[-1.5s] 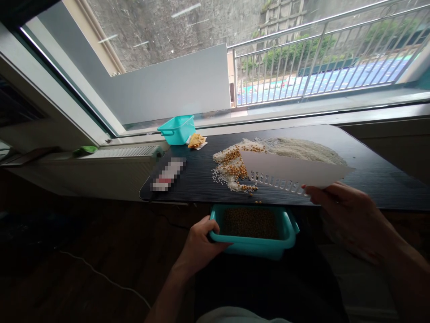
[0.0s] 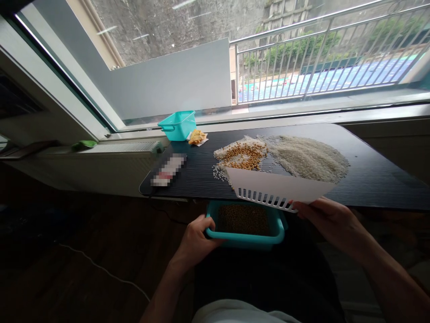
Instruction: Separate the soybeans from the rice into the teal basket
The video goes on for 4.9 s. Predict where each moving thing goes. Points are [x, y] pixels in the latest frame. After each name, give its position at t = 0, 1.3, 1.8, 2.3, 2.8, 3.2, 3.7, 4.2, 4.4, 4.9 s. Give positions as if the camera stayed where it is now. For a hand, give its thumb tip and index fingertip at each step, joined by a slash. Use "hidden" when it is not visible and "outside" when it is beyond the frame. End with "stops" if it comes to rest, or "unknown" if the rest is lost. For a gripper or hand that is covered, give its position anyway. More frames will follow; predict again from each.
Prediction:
white slotted plastic scraper: [275, 188] [310, 176] [280, 174] [262, 171] [283, 177] [289, 184] [290, 183] [291, 185] [293, 186] [284, 186]
right hand: [291, 203]/[295, 212] [318, 201]/[314, 208] [287, 195]/[285, 202] [276, 182]/[279, 194] [299, 193]/[300, 204] [301, 201]/[306, 211] [301, 201]/[304, 209] [302, 202]/[309, 213] [303, 204]/[306, 211] [298, 202]/[301, 209]

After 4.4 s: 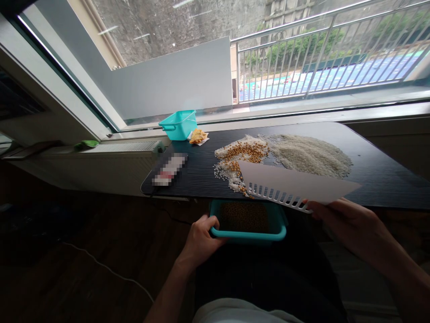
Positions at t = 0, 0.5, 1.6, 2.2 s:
white slotted plastic scraper: [294, 185] [285, 185] [284, 187] [278, 185]
right hand: [304, 203]/[307, 210] [299, 201]/[302, 208] [301, 204]/[300, 210] [293, 202]/[296, 212]

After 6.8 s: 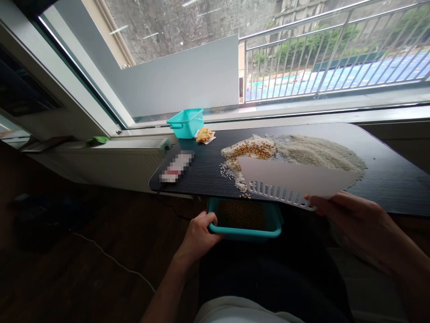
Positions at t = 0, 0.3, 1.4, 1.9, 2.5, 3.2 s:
white slotted plastic scraper: [294, 182] [291, 185] [277, 185] [287, 184] [282, 176] [282, 180]
right hand: [305, 198]/[310, 207] [304, 201]/[309, 210] [294, 199]/[295, 208] [296, 206]/[295, 214] [295, 195]/[300, 210] [292, 199]/[299, 212]

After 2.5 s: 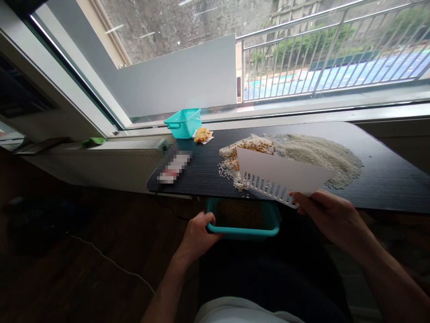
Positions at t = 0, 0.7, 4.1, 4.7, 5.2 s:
white slotted plastic scraper: [280, 175] [280, 180] [280, 175] [272, 185] [290, 171]
pile of soybeans mixed with rice: [237, 156] [244, 152] [246, 151] [248, 156] [241, 160]
right hand: [292, 194]/[298, 209] [290, 198]/[296, 211] [292, 190]/[296, 201] [286, 198]/[289, 207] [297, 190]/[298, 198]

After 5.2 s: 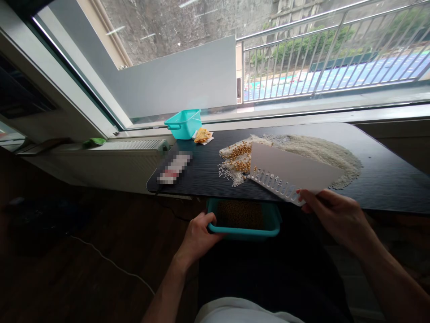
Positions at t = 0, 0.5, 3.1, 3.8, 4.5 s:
white slotted plastic scraper: [290, 171] [275, 164] hidden [286, 163] [270, 168]
right hand: [297, 191]/[297, 199] [287, 179]/[293, 190] unknown

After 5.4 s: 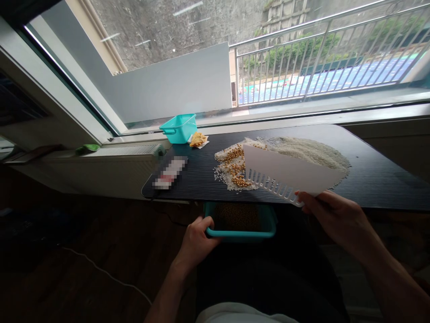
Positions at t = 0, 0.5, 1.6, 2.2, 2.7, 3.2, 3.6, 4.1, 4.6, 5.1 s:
white slotted plastic scraper: [288, 173] [288, 172] [299, 181] [291, 183] [288, 179] [281, 184] [278, 186] [289, 172] [279, 174] [279, 176]
right hand: [295, 192]/[301, 207] [297, 191]/[296, 199] [309, 201]/[308, 211] [302, 201]/[301, 209] [297, 198]/[300, 210] [294, 202]/[294, 210] [290, 206]/[290, 212] [297, 190]/[299, 201] [289, 191]/[290, 200] [291, 194]/[291, 204]

